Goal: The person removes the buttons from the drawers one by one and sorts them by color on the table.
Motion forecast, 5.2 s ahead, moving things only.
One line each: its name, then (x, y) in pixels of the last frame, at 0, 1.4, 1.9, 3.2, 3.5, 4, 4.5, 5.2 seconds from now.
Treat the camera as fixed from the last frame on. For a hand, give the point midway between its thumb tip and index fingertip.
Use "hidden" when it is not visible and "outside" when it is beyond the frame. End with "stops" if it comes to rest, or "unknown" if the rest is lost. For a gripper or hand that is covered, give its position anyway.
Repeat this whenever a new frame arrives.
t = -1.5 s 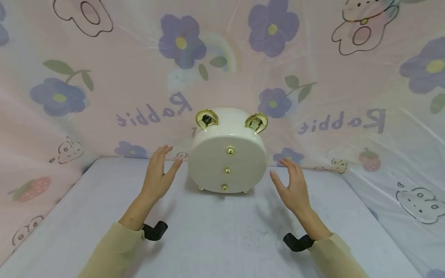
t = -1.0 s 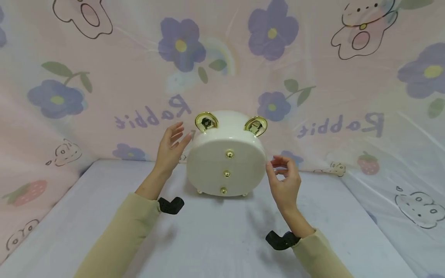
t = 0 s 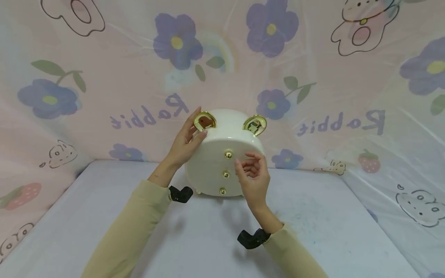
cream arched drawer with gold knob: (227, 154) (227, 154) (228, 159) (229, 180) stops
right hand: (243, 158) (229, 158) (232, 169) (233, 205) (240, 202) (266, 174) (259, 155) (247, 160)

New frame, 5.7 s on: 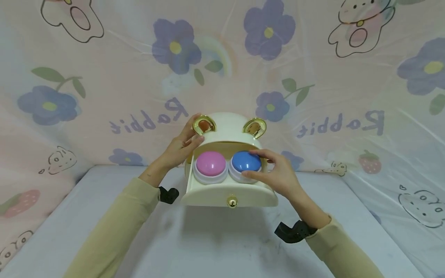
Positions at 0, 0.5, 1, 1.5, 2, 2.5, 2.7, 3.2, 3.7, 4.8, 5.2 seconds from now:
blue button with white base: (245, 164) (250, 162) (269, 157) (285, 159) (288, 164) (286, 172) (286, 176) (285, 180) (284, 189) (286, 193) (284, 193)
right hand: (249, 163) (254, 160) (275, 156) (290, 157) (294, 162) (291, 170) (291, 172) (289, 178) (287, 186) (288, 190) (287, 169)

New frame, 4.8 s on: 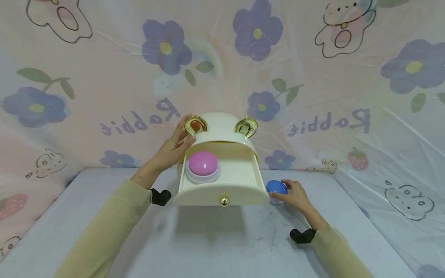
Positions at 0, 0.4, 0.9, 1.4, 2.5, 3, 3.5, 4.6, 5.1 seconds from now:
pink button with white base: (203, 166) (203, 166) (203, 166) (203, 166) (203, 166) (202, 166) (203, 166) (230, 159) (259, 158)
right hand: (280, 188) (279, 167) (272, 152) (252, 144) (212, 157) (203, 164) (202, 166) (231, 158) (261, 156)

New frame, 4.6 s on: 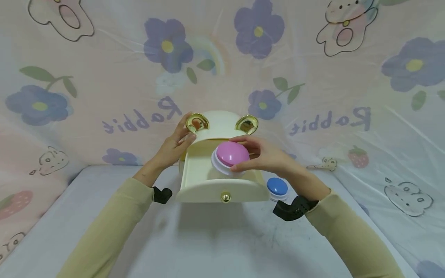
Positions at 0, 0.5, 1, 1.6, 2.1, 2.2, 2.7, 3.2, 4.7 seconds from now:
pink button with white base: (231, 157) (260, 156) (276, 165) (287, 176) (289, 191) (289, 194) (287, 206) (287, 212) (285, 215)
right hand: (232, 156) (262, 154) (280, 163) (290, 176) (293, 190) (292, 192) (289, 203) (289, 212) (283, 177)

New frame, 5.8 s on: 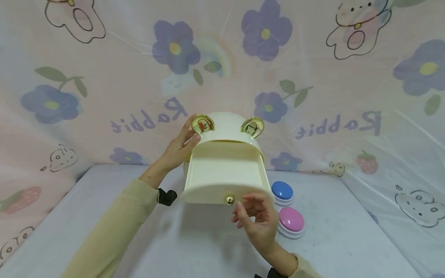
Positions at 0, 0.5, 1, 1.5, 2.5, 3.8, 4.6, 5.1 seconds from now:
cream arched drawer with gold knob: (227, 180) (227, 180) (227, 176) (225, 163) (224, 154) stops
cream rectangular drawer with gold knob: hidden hidden hidden (218, 181) (218, 181) (223, 178) (225, 187) (225, 187)
right hand: (243, 203) (233, 205) (233, 197) (230, 177) (228, 159) (225, 181) (228, 201) (225, 200)

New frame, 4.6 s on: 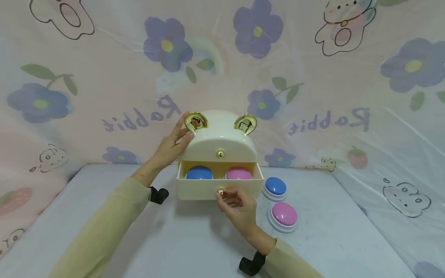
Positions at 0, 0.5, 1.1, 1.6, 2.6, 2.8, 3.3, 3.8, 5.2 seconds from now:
cream rectangular drawer with gold knob: (220, 183) (219, 183) (219, 187) (220, 194) stops
pink button with white base: (238, 175) (238, 175) (238, 175) (238, 175) (238, 175) (238, 175) (230, 185) (229, 186) (263, 172)
right hand: (222, 198) (220, 197) (219, 202) (221, 212) (239, 171) (232, 178) (230, 186) (234, 191) (262, 165)

